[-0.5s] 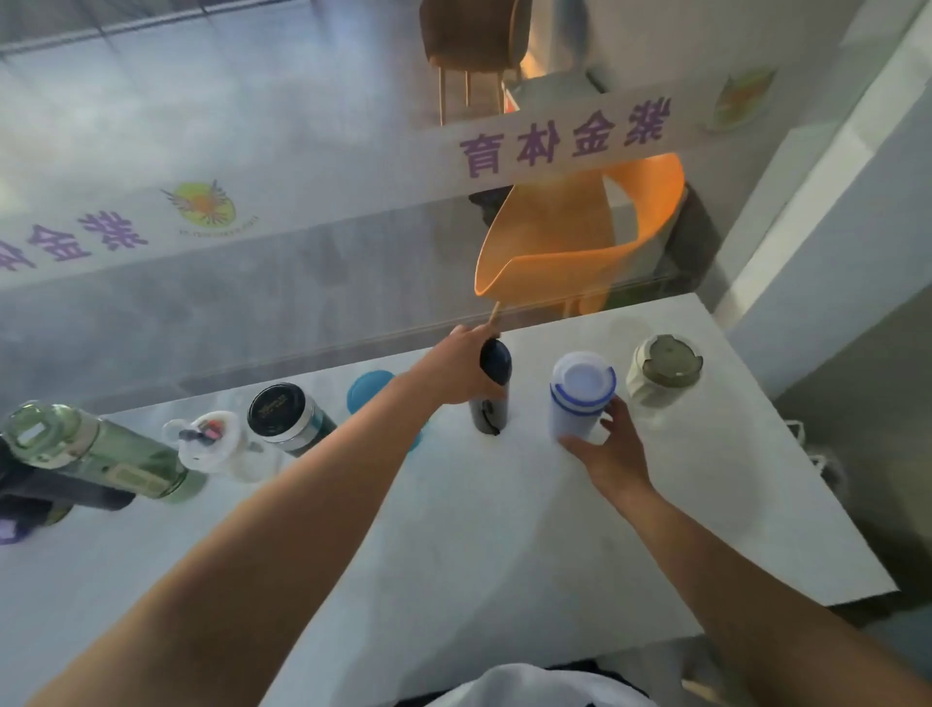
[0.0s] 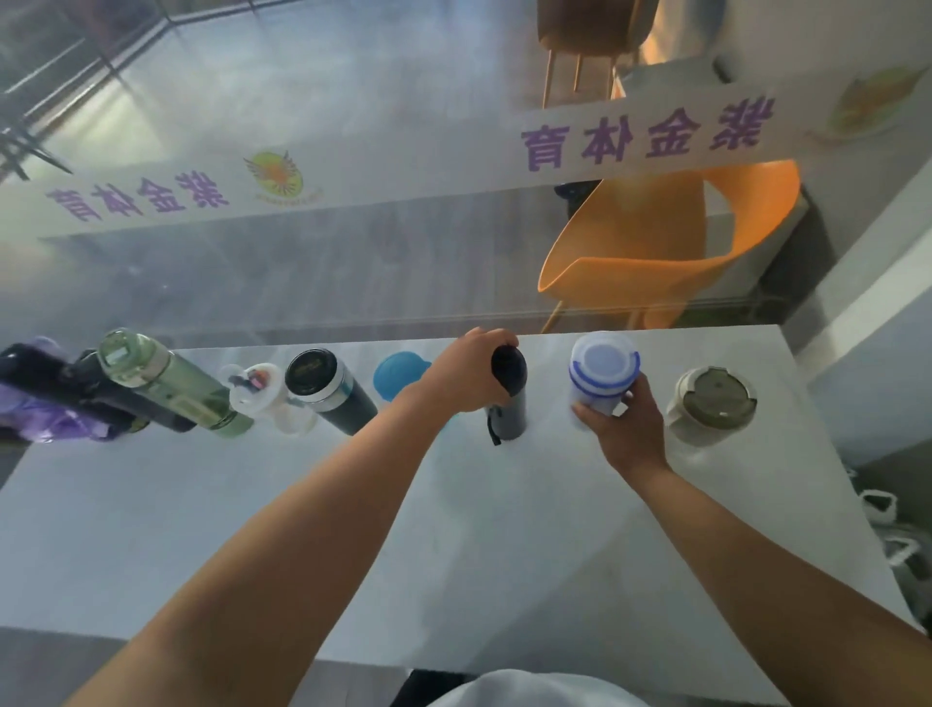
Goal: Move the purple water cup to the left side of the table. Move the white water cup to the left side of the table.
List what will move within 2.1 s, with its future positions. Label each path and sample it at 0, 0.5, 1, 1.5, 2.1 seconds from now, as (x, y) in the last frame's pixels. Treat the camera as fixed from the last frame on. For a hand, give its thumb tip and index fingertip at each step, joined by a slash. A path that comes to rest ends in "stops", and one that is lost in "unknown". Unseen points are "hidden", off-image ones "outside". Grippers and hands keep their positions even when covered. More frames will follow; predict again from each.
white cup with gray-olive lid: (709, 407) (709, 407) (709, 407) (712, 398) (717, 385)
left hand: (509, 395)/(514, 343) (517, 389)/(518, 335) (575, 501)/(584, 469) (537, 563)/(514, 494) (520, 569)/(499, 498)
right hand: (572, 402)/(609, 368) (573, 414)/(610, 380) (682, 470)/(759, 439) (686, 417)/(735, 363) (692, 406)/(741, 349)

